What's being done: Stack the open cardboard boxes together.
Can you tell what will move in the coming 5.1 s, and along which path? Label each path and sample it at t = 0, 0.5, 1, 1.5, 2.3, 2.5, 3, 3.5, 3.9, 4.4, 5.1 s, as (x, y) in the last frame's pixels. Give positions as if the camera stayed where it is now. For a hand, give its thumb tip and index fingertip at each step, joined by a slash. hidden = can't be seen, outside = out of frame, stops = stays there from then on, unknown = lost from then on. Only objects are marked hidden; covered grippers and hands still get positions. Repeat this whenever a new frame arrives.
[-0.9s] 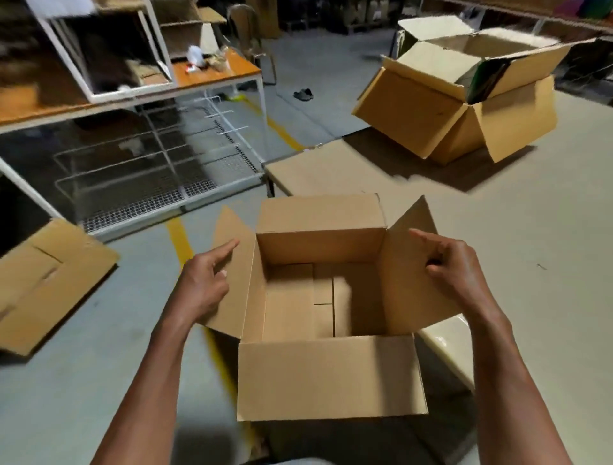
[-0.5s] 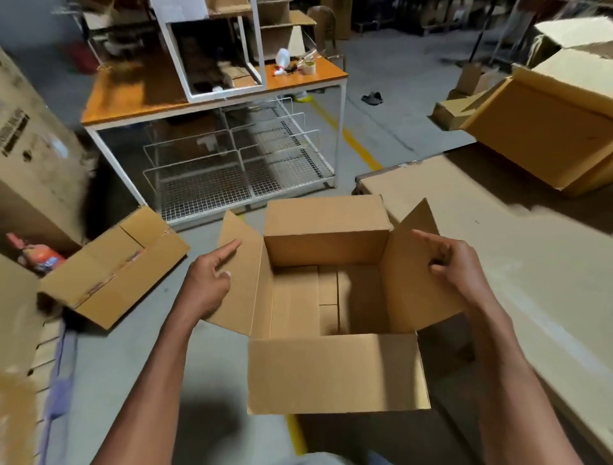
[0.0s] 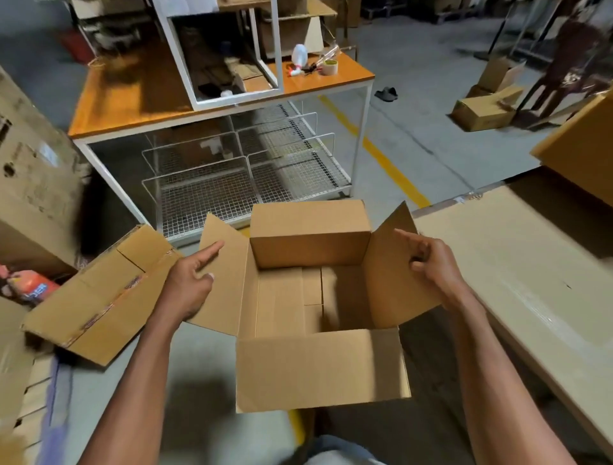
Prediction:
small open brown cardboard box: (315, 290) (285, 176) (332, 121) (389, 81) (470, 36) (492, 32) (518, 34) (522, 20) outside outside outside
left hand: (210, 276)/(221, 238) (217, 157)/(229, 132) (288, 96)/(302, 75) (354, 56)/(368, 38) (455, 11)/outside (482, 4)/outside (526, 12)/(550, 1) (554, 3)/outside outside outside outside
right hand: (414, 269)/(397, 231) (363, 172)/(353, 144) (392, 133)/(398, 109) (443, 91)/(453, 72) (511, 44)/(525, 32) (529, 42)/(546, 29) (538, 43)/(559, 32) (516, 22)/(538, 11) outside outside outside

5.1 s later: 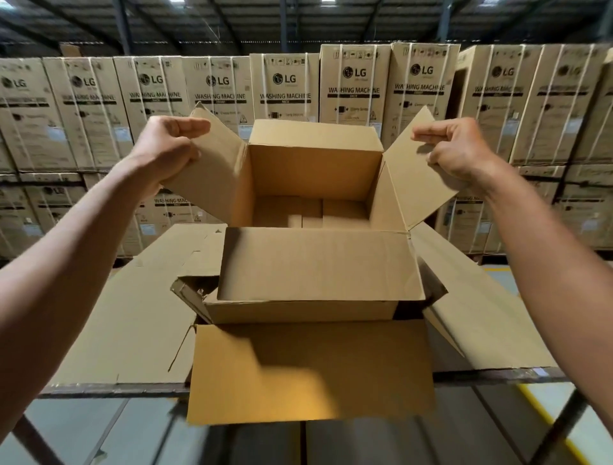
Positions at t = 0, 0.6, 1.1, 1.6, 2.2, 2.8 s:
small open brown cardboard box: (316, 204) (298, 214) (297, 256) (299, 268) (299, 273) (295, 269)
left hand: (196, 154)/(208, 119) (220, 172)/(230, 154) (230, 224)/(242, 211) (240, 246)/(250, 235) (250, 260)/(259, 251) (246, 260)/(252, 259)
right hand: (435, 166)/(415, 133) (382, 187)/(370, 168) (367, 225)/(350, 215) (357, 249)/(344, 241) (349, 263)/(340, 254) (349, 260)/(343, 255)

